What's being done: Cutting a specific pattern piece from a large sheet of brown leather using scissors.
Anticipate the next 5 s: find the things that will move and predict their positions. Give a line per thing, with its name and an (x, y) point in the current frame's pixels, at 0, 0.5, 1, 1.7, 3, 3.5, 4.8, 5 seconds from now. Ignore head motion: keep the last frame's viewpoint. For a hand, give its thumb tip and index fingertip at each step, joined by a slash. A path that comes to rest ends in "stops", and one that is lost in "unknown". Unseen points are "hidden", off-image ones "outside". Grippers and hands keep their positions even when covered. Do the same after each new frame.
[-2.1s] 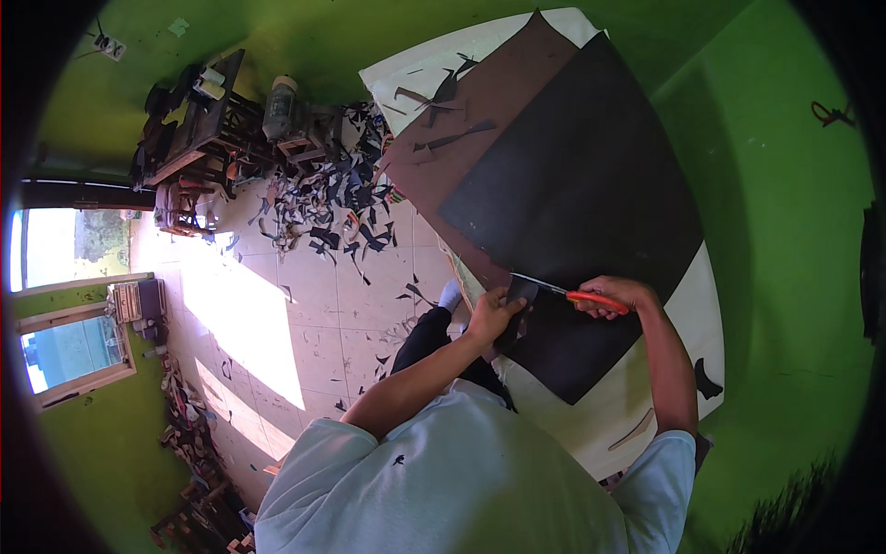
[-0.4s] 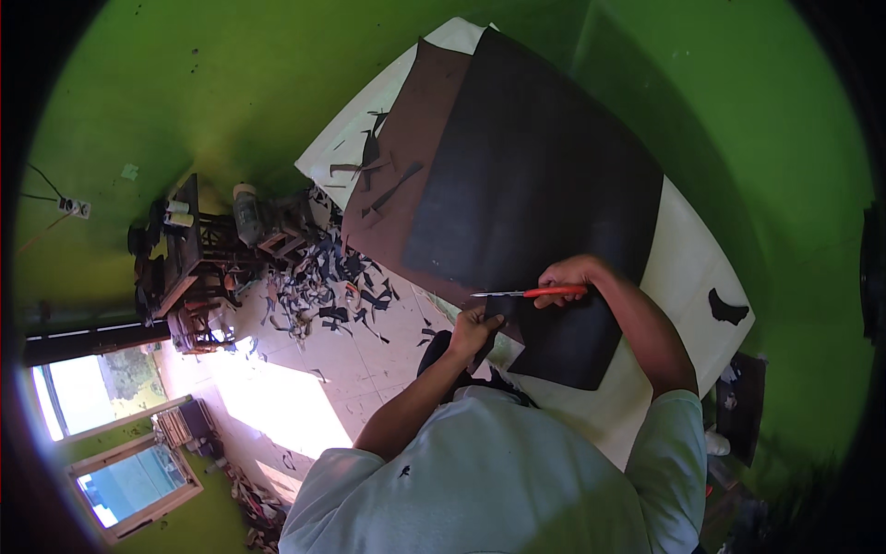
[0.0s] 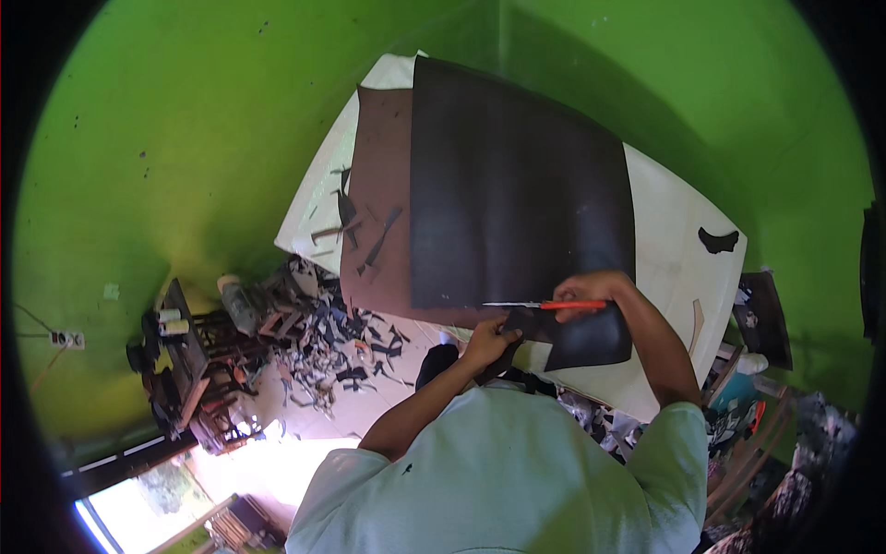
orange and yellow handled scissors: (544, 305) (516, 288) (528, 276) (627, 337) (596, 344) (588, 320) (487, 320) (487, 318)
dark brown leather pattern piece: (515, 330) (443, 273) (439, 251) (516, 316) (537, 259) (497, 220) (420, 229) (409, 233)
left hand: (520, 331)/(518, 328) (435, 246)/(433, 242) (418, 222)/(413, 214) (481, 322)/(486, 306) (533, 271)/(525, 260) (511, 285)/(513, 266) (492, 256)/(482, 244) (483, 257)/(474, 250)
right hand: (558, 319)/(562, 315) (499, 321)/(502, 293) (480, 300)/(505, 281) (567, 331)/(601, 322) (535, 340)/(567, 330) (542, 322)/(558, 302) (454, 360)/(475, 290) (449, 357)/(471, 298)

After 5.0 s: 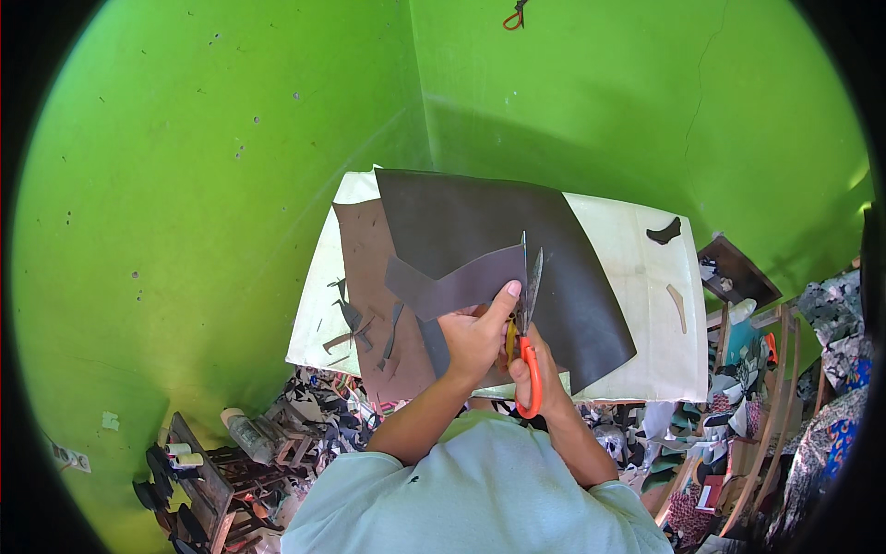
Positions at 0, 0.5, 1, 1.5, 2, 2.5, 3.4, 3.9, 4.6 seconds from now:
orange and yellow handled scissors: (525, 334) (515, 342) (511, 344) (537, 345) (533, 358) (581, 343) (631, 332) (627, 332) (639, 314)
dark brown leather pattern piece: (451, 285) (438, 293) (428, 295) (482, 294) (484, 317) (542, 303) (609, 304) (612, 302) (619, 298)
left hand: (511, 283)/(502, 283) (496, 288)/(489, 285) (487, 298)/(482, 287) (480, 297)/(458, 261) (505, 331)/(505, 325) (561, 304)/(556, 294) (627, 296)/(621, 293) (627, 290)/(621, 288) (630, 284)/(625, 278)
right hand: (512, 366)/(503, 332) (504, 375)/(500, 346) (496, 372)/(498, 354) (521, 372)/(526, 367) (520, 388)/(520, 362) (600, 381)/(547, 336) (654, 363)/(599, 335) (642, 359)/(606, 351) (657, 349)/(624, 328)

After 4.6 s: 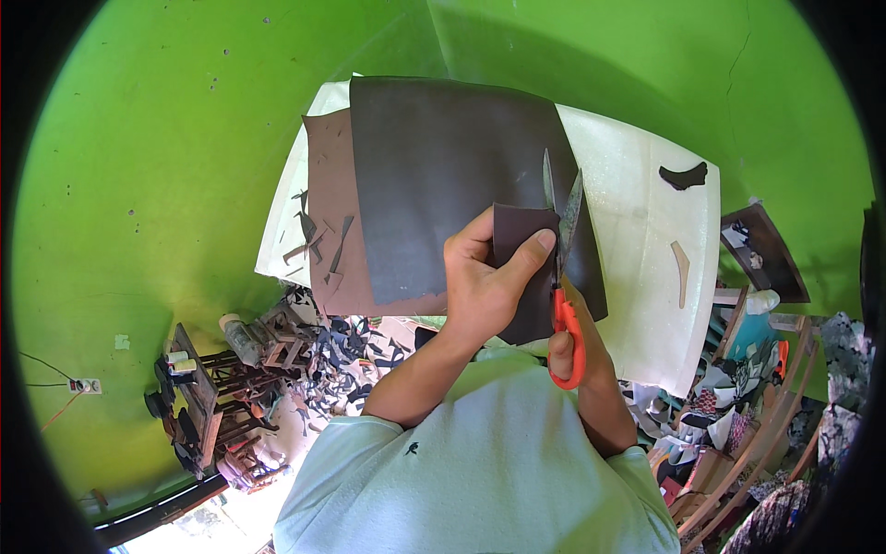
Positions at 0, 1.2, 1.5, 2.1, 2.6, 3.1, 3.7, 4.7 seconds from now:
dark brown leather pattern piece: (523, 252) (532, 226) (526, 227) (537, 225) (528, 229) (524, 234) (516, 236) (554, 217)
left hand: (545, 236)/(542, 225) (555, 226)/(550, 228) (553, 227)/(546, 231) (564, 236)/(553, 242) (554, 239)/(541, 247) (552, 249)/(543, 253) (539, 254)/(532, 256) (548, 260)/(548, 250)
right hand: (555, 347)/(546, 293) (567, 330)/(543, 279) (561, 338)/(537, 282) (569, 341)/(543, 281) (562, 342)/(544, 293) (578, 353)/(545, 287) (565, 347)/(547, 308) (558, 298)/(553, 295)

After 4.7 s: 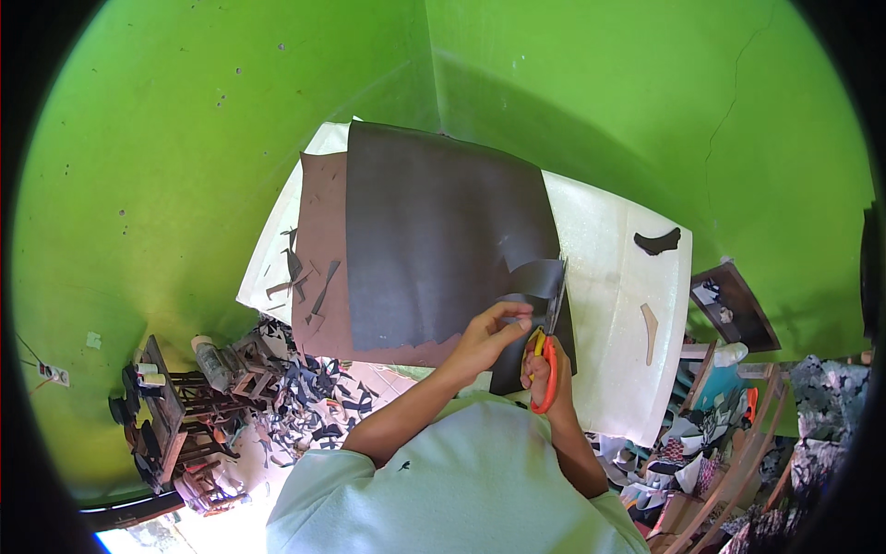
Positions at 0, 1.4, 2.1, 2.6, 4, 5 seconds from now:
orange and yellow handled scissors: (548, 335) (531, 346) (533, 342) (533, 344) (533, 354) (526, 355)
dark brown leather pattern piece: (533, 283) (508, 286) (508, 284) (506, 284) (500, 290) (490, 284)
left hand: (525, 321)/(525, 312) (527, 301)/(527, 307) (529, 301)/(528, 313) (526, 304)/(525, 310) (518, 323)/(499, 324) (504, 320)/(481, 324)
right hand: (532, 356)/(527, 353) (522, 379)/(511, 352) (521, 380)/(513, 349) (525, 381)/(514, 349) (529, 403)/(517, 363) (518, 393)/(520, 374)

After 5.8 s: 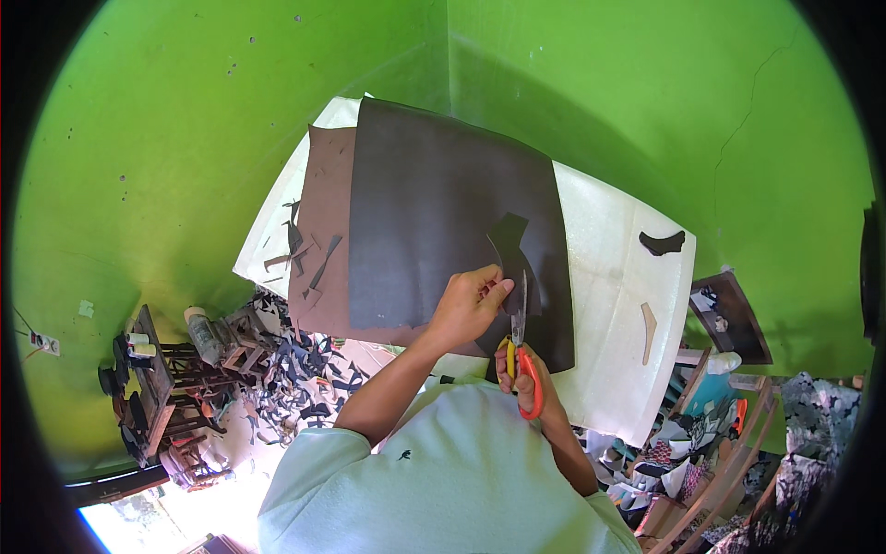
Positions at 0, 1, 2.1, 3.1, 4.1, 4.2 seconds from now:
dark brown leather pattern piece: (511, 260) (521, 260) (529, 272) (520, 273) (527, 285) (527, 287)
left hand: (510, 281)/(495, 297) (518, 286)/(505, 299) (526, 305)/(511, 319) (518, 290)/(512, 299) (522, 302)/(517, 305) (520, 302)/(516, 305)
right hand: (514, 377)/(500, 359) (533, 379)/(506, 362) (536, 385)/(505, 363) (516, 380)/(501, 360) (532, 382)/(501, 355) (533, 381)/(502, 356)

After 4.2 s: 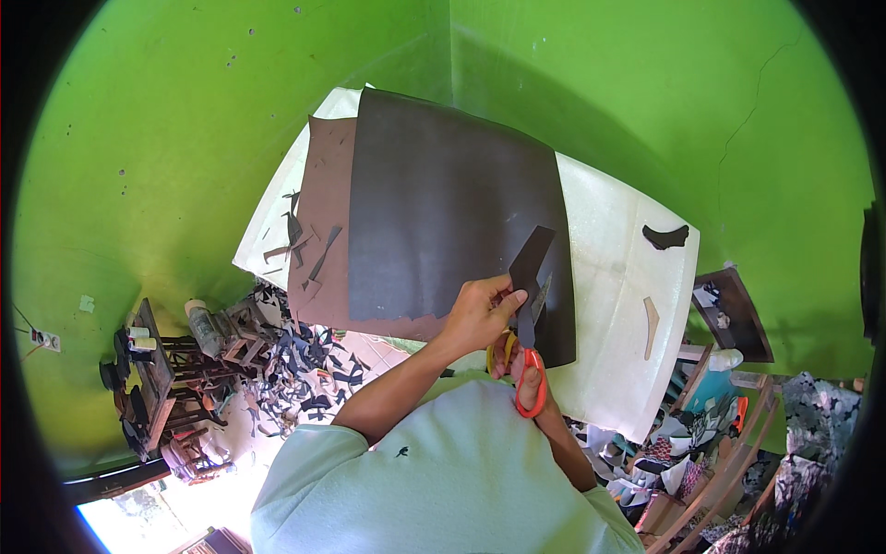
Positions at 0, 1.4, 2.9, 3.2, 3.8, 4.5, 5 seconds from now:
orange and yellow handled scissors: (526, 343) (525, 343) (563, 332) (573, 328) (557, 350) (574, 350) (579, 336)
dark brown leather pattern piece: (527, 278) (524, 280) (454, 217) (456, 222) (480, 232) (493, 237) (499, 233)
left hand: (521, 295)/(517, 297) (522, 298)/(513, 311) (456, 230)/(459, 237) (460, 235)/(463, 244) (485, 253)/(490, 256) (498, 257)/(502, 258) (504, 256)/(509, 256)
right hand: (533, 375)/(502, 349) (528, 368)/(498, 348) (553, 364)/(534, 336) (571, 370)/(555, 328) (546, 378)/(539, 360) (559, 381)/(545, 355) (577, 357)/(550, 342)

